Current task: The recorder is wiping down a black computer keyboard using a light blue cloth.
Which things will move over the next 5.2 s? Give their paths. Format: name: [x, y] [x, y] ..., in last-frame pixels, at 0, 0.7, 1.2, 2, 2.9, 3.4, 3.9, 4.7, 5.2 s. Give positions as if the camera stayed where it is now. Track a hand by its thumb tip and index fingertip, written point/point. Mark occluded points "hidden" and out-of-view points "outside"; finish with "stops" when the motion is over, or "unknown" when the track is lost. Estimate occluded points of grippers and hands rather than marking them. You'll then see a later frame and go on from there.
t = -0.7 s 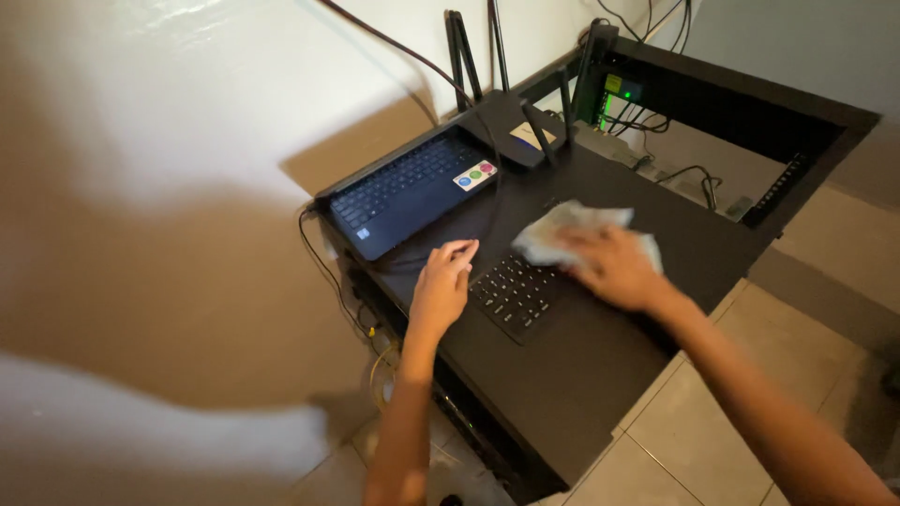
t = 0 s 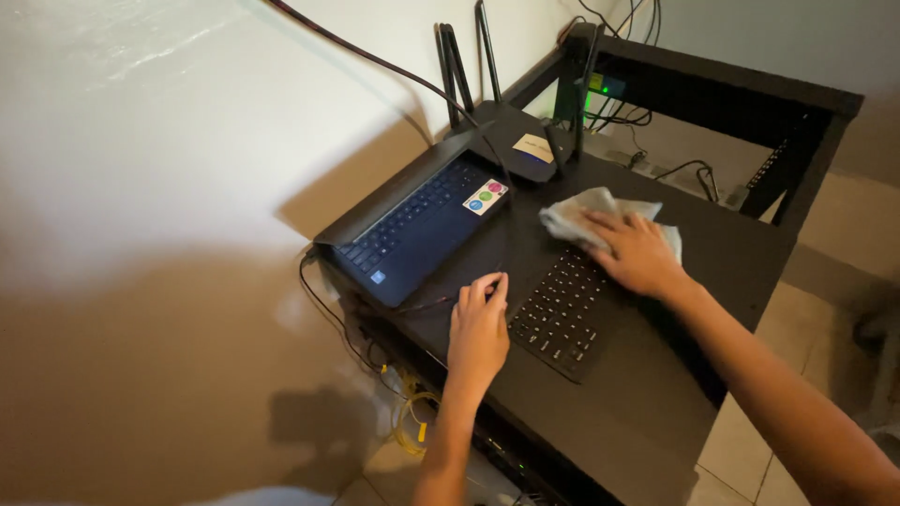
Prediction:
light blue cloth: [610, 228] [638, 252] [593, 283] [606, 246] [552, 298] [594, 269] [631, 245] [624, 247] [630, 234]
left hand: [505, 308]/[505, 277] [492, 320]/[495, 278] [486, 331]/[491, 281] [484, 330]/[489, 281] [489, 324]/[489, 303] [490, 321]/[492, 281] [494, 322]/[496, 282] [512, 314]/[515, 282] [525, 306]/[525, 281]
right hand: [584, 258]/[573, 227] [605, 272]/[607, 235] [576, 322]/[560, 276] [581, 268]/[579, 226] [525, 334]/[515, 282] [571, 302]/[564, 261] [604, 269]/[602, 229] [606, 281]/[587, 243] [614, 266]/[593, 237]

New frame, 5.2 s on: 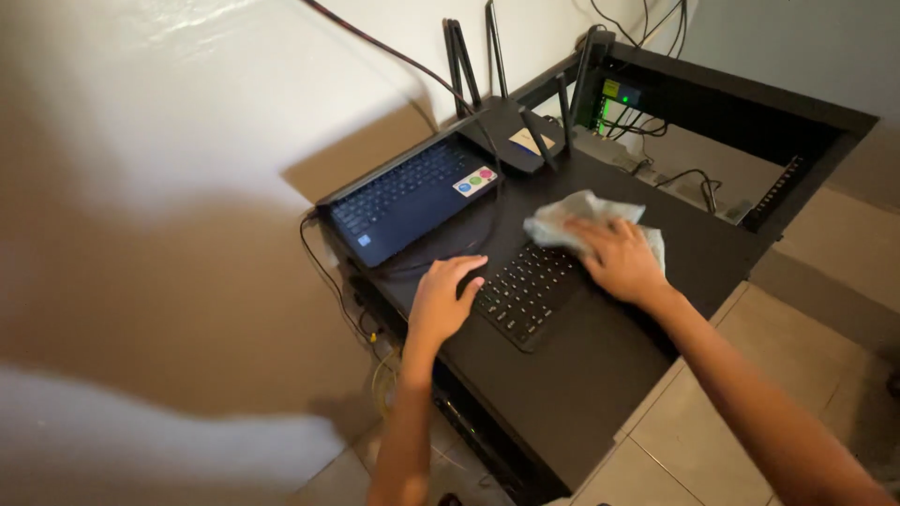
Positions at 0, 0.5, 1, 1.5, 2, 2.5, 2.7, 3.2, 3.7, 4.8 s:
light blue cloth: [593, 229] [571, 253] [542, 299] [548, 260] [573, 214] [572, 219] [550, 234] [605, 228] [524, 276] [598, 281]
left hand: [481, 281]/[484, 259] [480, 280]/[483, 258] [478, 281]/[481, 260] [475, 277]/[479, 257] [479, 281]/[482, 243] [478, 281]/[467, 235] [478, 283]/[468, 238] [467, 282]/[469, 242] [450, 276]/[458, 244] [487, 286]/[474, 255]
right hand: [576, 258]/[559, 228] [569, 293]/[541, 263] [542, 345]/[508, 316] [545, 292]/[530, 260] [554, 236]/[542, 205] [558, 257]/[538, 227] [536, 266]/[519, 236] [585, 261]/[569, 226] [527, 325]/[495, 282] [563, 296]/[579, 261]

